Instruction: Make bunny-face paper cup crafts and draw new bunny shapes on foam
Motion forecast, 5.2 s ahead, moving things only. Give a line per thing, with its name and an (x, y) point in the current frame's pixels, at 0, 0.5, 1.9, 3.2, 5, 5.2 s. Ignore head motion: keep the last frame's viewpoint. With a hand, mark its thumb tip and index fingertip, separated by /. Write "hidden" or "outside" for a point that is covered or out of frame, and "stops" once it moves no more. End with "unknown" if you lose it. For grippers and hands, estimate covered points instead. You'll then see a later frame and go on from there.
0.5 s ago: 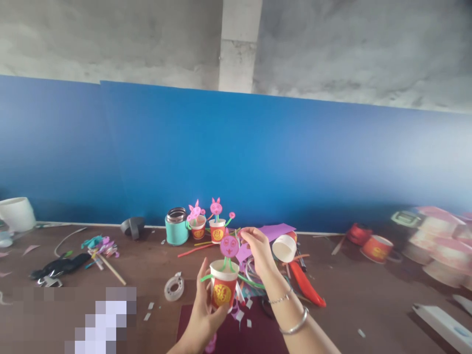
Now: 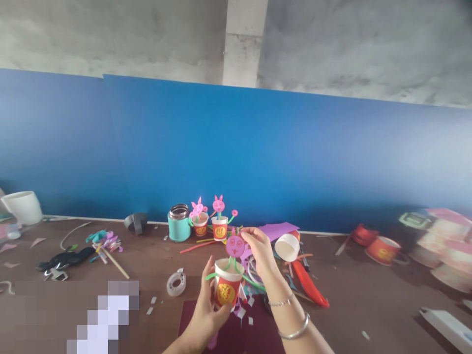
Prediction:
red paper cup with pink bunny face and green straws: (228, 281) (228, 281) (214, 241) (230, 243) (210, 238) (210, 238)
left hand: (234, 297)/(210, 259) (235, 298)/(212, 257) (221, 247)/(213, 237) (215, 238)/(216, 240) (217, 242)/(212, 237) unknown
right hand: (242, 232)/(242, 234) (239, 235)/(242, 233) (241, 250)/(237, 249) (223, 251)/(234, 239) (214, 341)/(212, 329) (218, 331)/(215, 325)

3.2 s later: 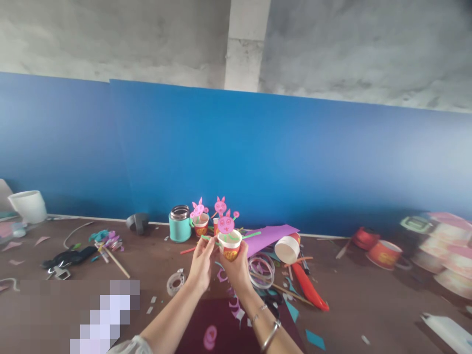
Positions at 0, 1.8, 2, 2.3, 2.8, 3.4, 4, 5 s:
red paper cup with pink bunny face and green straws: (229, 244) (210, 239) stops
small round pink foam cutout: (210, 337) (210, 344) (209, 343) (233, 281) (231, 286) hidden hidden hidden
thin white double-sided tape roll: (261, 269) (261, 269) (261, 269) (261, 269) (261, 269) (252, 269) (238, 267) (233, 269)
right hand: (222, 252)/(234, 241) (213, 342)/(211, 330) (217, 332)/(214, 326) (235, 279)/(233, 279) (237, 283)/(234, 284) (252, 277)/(250, 274) (236, 274)/(236, 283) (233, 279)/(232, 290)

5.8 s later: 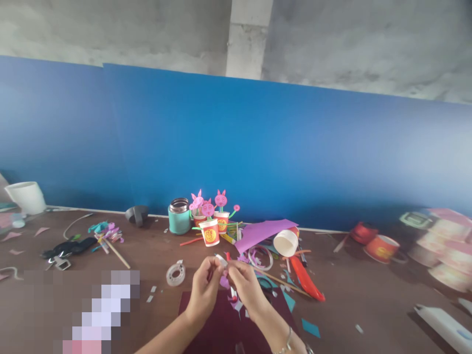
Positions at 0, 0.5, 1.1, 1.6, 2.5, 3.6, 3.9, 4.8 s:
small round pink foam cutout: hidden hidden (216, 266) (219, 269) (225, 264) stops
thin white double-sided tape roll: (231, 265) (250, 263) (261, 263) stops
left hand: (221, 264)/(220, 270) (215, 254)/(220, 265) (207, 251)/(223, 254) (213, 255)/(233, 264) (226, 264)/(225, 272) (225, 267)/(227, 272) (224, 267)/(226, 273) (222, 264)/(224, 271)
right hand: (228, 265)/(233, 278) (246, 265)/(243, 264) (225, 272)/(223, 277) (224, 276)/(221, 281) (230, 263)/(229, 271) (231, 266)/(227, 274) (230, 266)/(227, 275) (235, 263)/(232, 270)

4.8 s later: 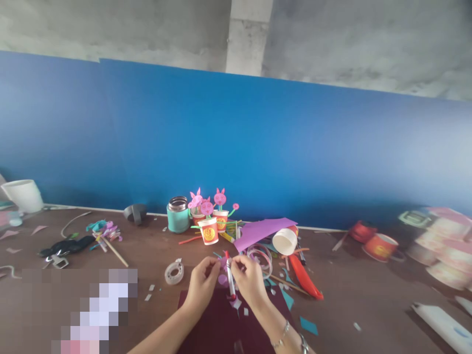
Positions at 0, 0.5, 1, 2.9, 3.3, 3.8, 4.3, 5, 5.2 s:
red paper cup with pink bunny face and green straws: (209, 230) (209, 230) (209, 230) (235, 277) (238, 279) stops
small round pink foam cutout: (222, 262) (222, 262) (235, 252) hidden (229, 257) stops
left hand: (221, 263)/(223, 269) (220, 260)/(220, 270) (217, 230)/(203, 226) (240, 287)/(235, 255) (237, 290)/(235, 254) (235, 289)/(235, 255) (236, 290)/(235, 257) stops
right hand: (234, 262)/(231, 268) (229, 269)/(225, 266) (237, 250)/(240, 260) (228, 267)/(225, 269) (234, 256)/(233, 256) (232, 255)/(231, 251) (233, 256)/(236, 255) (232, 255)/(231, 258) (233, 256)/(233, 263)

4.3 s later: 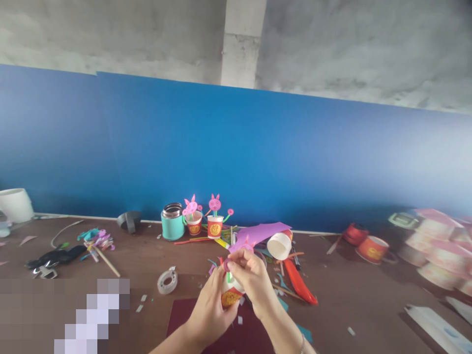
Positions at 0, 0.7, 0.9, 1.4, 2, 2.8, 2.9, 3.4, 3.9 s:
red paper cup with pink bunny face and green straws: (232, 287) (232, 288) (232, 288) (225, 274) (221, 258) (223, 262) (223, 263) (225, 260) (227, 264)
small round pink foam cutout: (225, 264) (222, 262) (223, 263) hidden hidden (201, 243) (201, 243) (202, 241) (203, 239)
right hand: (226, 262)/(230, 261) (225, 261)/(225, 264) (226, 261)/(227, 270) (236, 254)/(231, 245) (223, 262)/(219, 251) (219, 276)/(221, 250) (218, 276)/(221, 251) (224, 266)/(224, 248) (227, 272)/(227, 253)

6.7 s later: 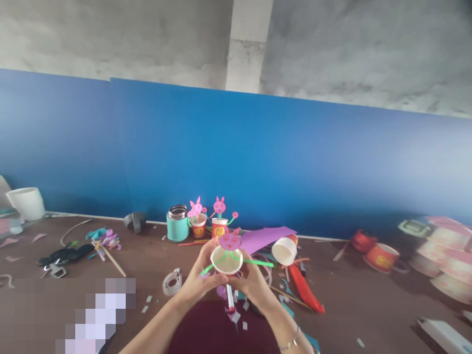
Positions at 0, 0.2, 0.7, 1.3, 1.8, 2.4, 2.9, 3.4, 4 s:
red paper cup with pink bunny face and green straws: (227, 263) (226, 263) (226, 263) (226, 267) (231, 261) (225, 269) (227, 271) (227, 271) (224, 276)
left hand: (226, 276)/(222, 240) (228, 278)/(223, 244) (221, 262)/(222, 248) (218, 257)/(221, 254) (211, 251)/(212, 250) (210, 248)/(208, 240) (214, 249)/(215, 250) (213, 250)/(213, 253) (212, 247)/(210, 244)
right hand: (223, 281)/(225, 251) (223, 280)/(227, 248) (224, 279)/(227, 253) (222, 276)/(225, 257) (231, 263)/(231, 253) (224, 277)/(226, 258) (225, 277)/(227, 260) (226, 278)/(227, 260) (224, 280)/(222, 259)

